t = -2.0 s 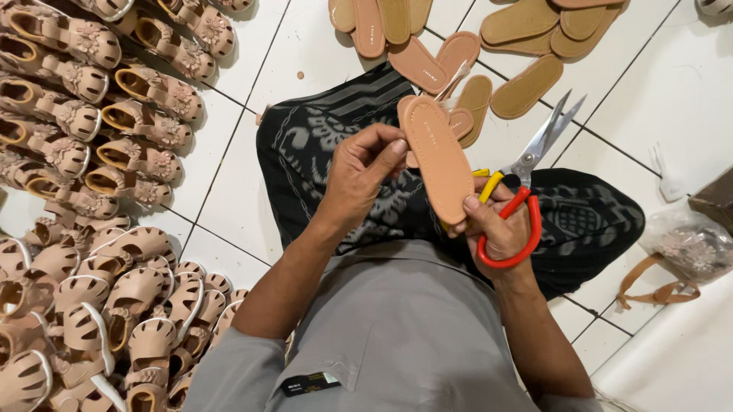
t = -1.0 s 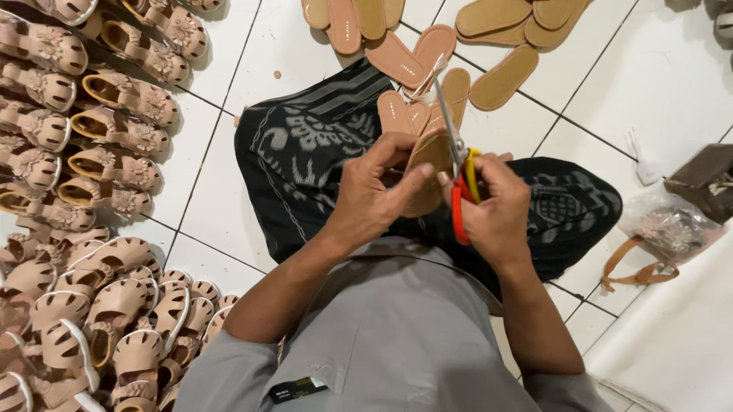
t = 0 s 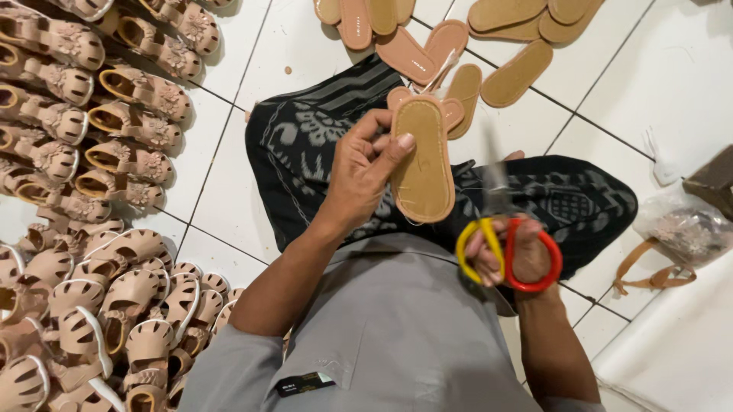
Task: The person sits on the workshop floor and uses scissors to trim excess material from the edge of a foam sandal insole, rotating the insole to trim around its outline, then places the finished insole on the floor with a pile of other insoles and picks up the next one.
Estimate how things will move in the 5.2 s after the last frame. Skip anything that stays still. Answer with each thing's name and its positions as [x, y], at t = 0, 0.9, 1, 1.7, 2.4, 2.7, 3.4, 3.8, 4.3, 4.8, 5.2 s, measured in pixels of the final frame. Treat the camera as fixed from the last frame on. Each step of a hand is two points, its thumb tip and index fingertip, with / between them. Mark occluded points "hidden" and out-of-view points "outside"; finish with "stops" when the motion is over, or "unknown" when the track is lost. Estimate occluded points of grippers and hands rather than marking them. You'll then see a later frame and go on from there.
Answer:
scissors with red and yellow handles: [500, 212] [464, 177] [485, 183] [469, 230] [486, 192] [476, 203] [476, 187] [501, 163] [482, 195] [481, 161] [476, 156]
pink foam insole with tan underside: [421, 158] [420, 127] [425, 129] [424, 115] [427, 156] [421, 170] [420, 169] [447, 168] [414, 196] [400, 138] [404, 141]
left hand: [407, 138]/[412, 128] [401, 109]/[406, 100] [403, 113]/[407, 103] [396, 98]/[402, 84] [417, 144]/[424, 121] [411, 133]/[420, 128] [407, 138]/[416, 140] [360, 119]/[361, 92] [412, 199]/[429, 185] [397, 152]/[396, 117] [381, 141]/[385, 135]
right hand: [533, 226]/[473, 240] [432, 186]/[450, 177] [441, 200]/[459, 191] [519, 236]/[461, 273] [511, 209]/[460, 220] [520, 213]/[479, 239] [468, 213]/[458, 211] [460, 194]/[464, 186] [487, 201]/[483, 224] [466, 190]/[451, 185] [444, 190]/[445, 182]

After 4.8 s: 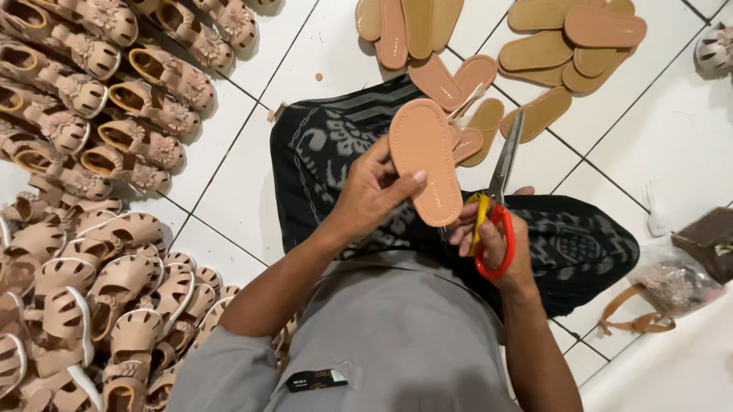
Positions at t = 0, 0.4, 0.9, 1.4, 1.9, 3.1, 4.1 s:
scissors with red and yellow handles: [496, 193] [492, 188] [467, 186] [467, 180] [567, 198] [491, 187] [509, 197]
pink foam insole with tan underside: [426, 161] [425, 163] [379, 122] [411, 137] [413, 138] [438, 156] [422, 145]
left hand: [423, 175]/[424, 141] [406, 161]/[409, 155] [365, 124]/[366, 117] [406, 158]/[407, 145] [410, 153]/[407, 148] [443, 190]/[438, 173] [434, 180]/[436, 173]
right hand: [479, 219]/[462, 212] [457, 216]/[457, 208] [441, 204]/[444, 195] [440, 195]/[439, 201] [512, 205]/[509, 202] [463, 198]/[463, 192] [467, 204]/[480, 199]

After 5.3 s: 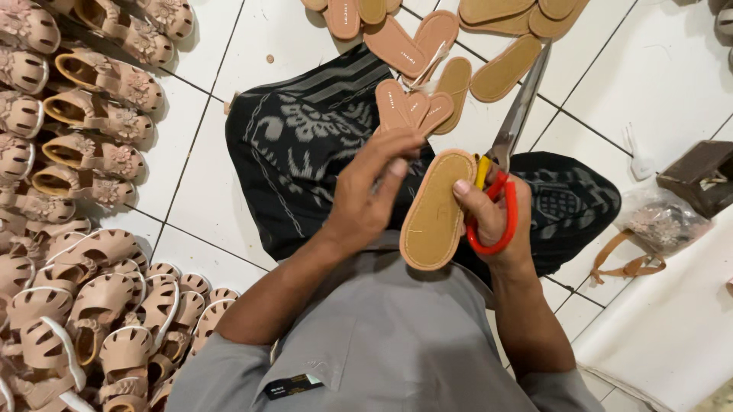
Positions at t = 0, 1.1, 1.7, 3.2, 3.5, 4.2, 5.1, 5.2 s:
scissors with red and yellow handles: [500, 157] [467, 167] [497, 188] [494, 160] [483, 152] [453, 198] [491, 199] [475, 179]
pink foam insole with tan underside: [439, 208] [436, 182] [423, 188] [421, 138] [424, 145] [415, 161] [411, 172] [414, 172]
left hand: [419, 170]/[427, 150] [438, 191]/[440, 169] [422, 164]/[418, 155] [399, 159]/[401, 150] [384, 143]/[399, 144] [399, 152]/[402, 133] [397, 159]/[399, 141] [401, 160]/[403, 140]
right hand: [463, 189]/[455, 183] [453, 179]/[463, 172] [458, 203]/[462, 200] [462, 182]/[453, 176] [446, 181]/[443, 175] [494, 217]/[436, 238] [467, 232]/[488, 197] [447, 216]/[491, 178]

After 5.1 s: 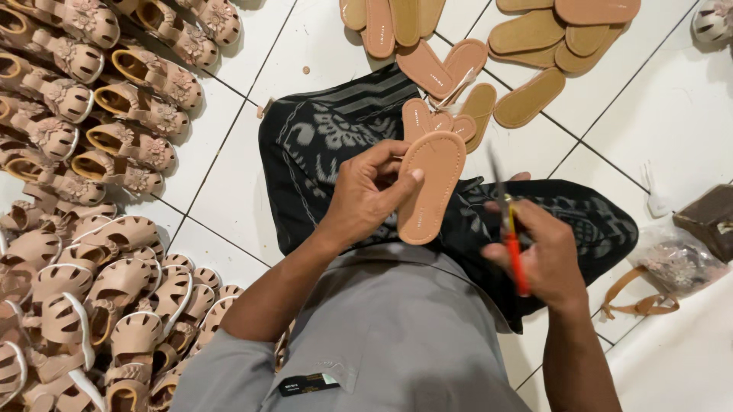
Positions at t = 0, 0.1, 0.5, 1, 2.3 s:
scissors with red and yellow handles: [507, 221] [493, 200] [484, 188] [524, 188] [494, 204]
pink foam insole with tan underside: [431, 188] [434, 187] [441, 198] [366, 103] [249, 87]
pink foam insole with white lettering: [417, 120] [417, 120] [417, 120] [417, 120] [434, 127]
left hand: [419, 174]/[423, 157] [423, 175]/[426, 156] [433, 182]/[437, 161] [342, 94]/[349, 85] [439, 124]/[423, 118]
right hand: [481, 251]/[504, 219] [462, 234]/[508, 201] [465, 212]/[516, 191] [500, 199]/[519, 193] [475, 219]/[487, 222]

